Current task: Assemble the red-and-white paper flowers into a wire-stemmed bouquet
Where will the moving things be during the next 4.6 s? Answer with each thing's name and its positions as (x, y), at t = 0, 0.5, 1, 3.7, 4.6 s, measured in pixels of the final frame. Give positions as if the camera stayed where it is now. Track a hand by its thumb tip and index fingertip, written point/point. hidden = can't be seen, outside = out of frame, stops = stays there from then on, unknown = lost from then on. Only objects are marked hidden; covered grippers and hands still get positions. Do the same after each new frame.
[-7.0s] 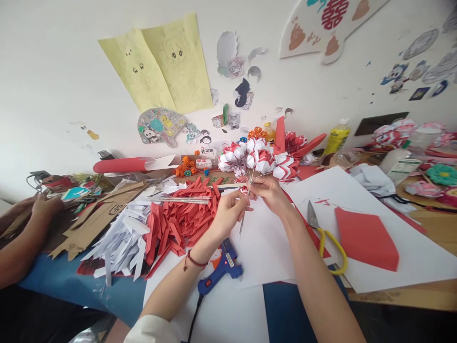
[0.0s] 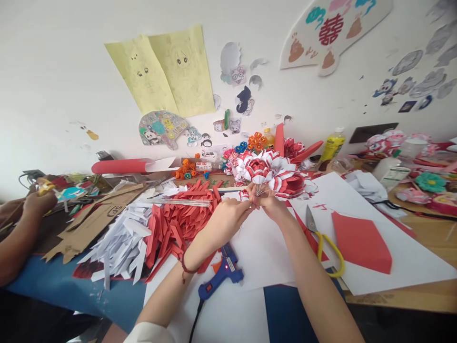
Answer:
red-and-white paper flower bouquet with wire stems: (269, 175) (269, 173) (257, 156) (240, 128) (249, 121)
left hand: (252, 209)/(247, 217) (256, 210)/(253, 222) (249, 191)/(244, 204) (223, 151)/(221, 156) (230, 160)/(232, 171)
right hand: (250, 198)/(254, 202) (253, 202)/(257, 207) (243, 183)/(244, 188) unknown

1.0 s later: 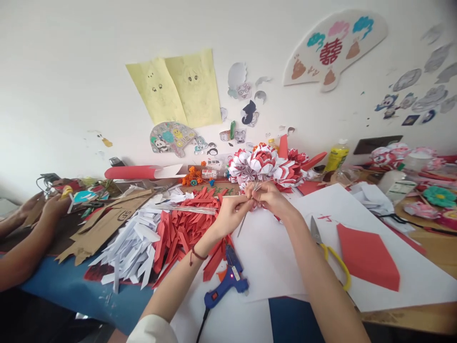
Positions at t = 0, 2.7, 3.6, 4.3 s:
red-and-white paper flower bouquet with wire stems: (263, 169) (247, 142) (255, 137) (256, 137)
left hand: (254, 201)/(250, 213) (231, 163)/(228, 167) (237, 171)/(239, 181) (239, 171)/(240, 182)

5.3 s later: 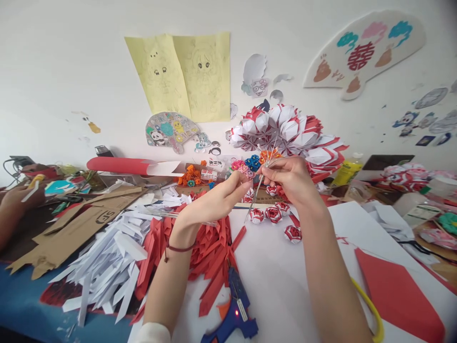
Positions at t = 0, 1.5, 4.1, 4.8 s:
red-and-white paper flower bouquet with wire stems: (284, 140) (278, 144) (292, 145) (301, 138)
left hand: (251, 184)/(246, 192) (265, 183)/(257, 188) (255, 179)/(251, 188) (260, 186)/(258, 191)

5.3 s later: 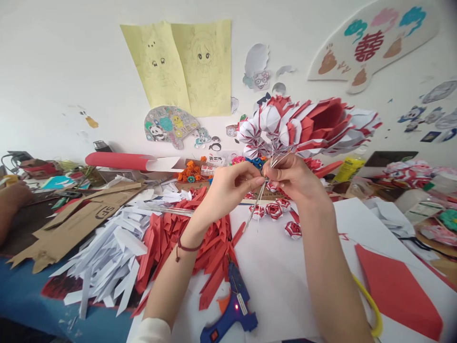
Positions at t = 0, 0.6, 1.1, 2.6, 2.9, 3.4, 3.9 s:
red-and-white paper flower bouquet with wire stems: (298, 132) (302, 134) (306, 134) (317, 130) stops
left hand: (266, 180)/(260, 184) (263, 177)/(259, 180) (262, 176)/(261, 177) (263, 173)/(262, 172) (262, 172)/(259, 166) stops
right hand: (263, 172)/(269, 177) (257, 174)/(268, 173) (257, 168)/(267, 169) (260, 160)/(270, 163) stops

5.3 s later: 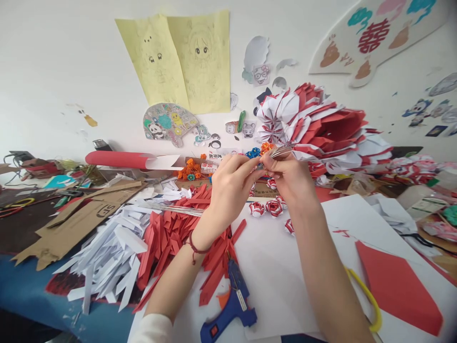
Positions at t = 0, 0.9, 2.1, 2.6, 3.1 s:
red-and-white paper flower bouquet with wire stems: (317, 130) (310, 135) (310, 137) (311, 136) (317, 136)
left hand: (264, 170)/(264, 163) (266, 173)/(260, 167) (251, 173)/(251, 182) (251, 170)/(250, 182) (256, 167)/(255, 158)
right hand: (259, 156)/(273, 162) (255, 157)/(260, 162) unknown

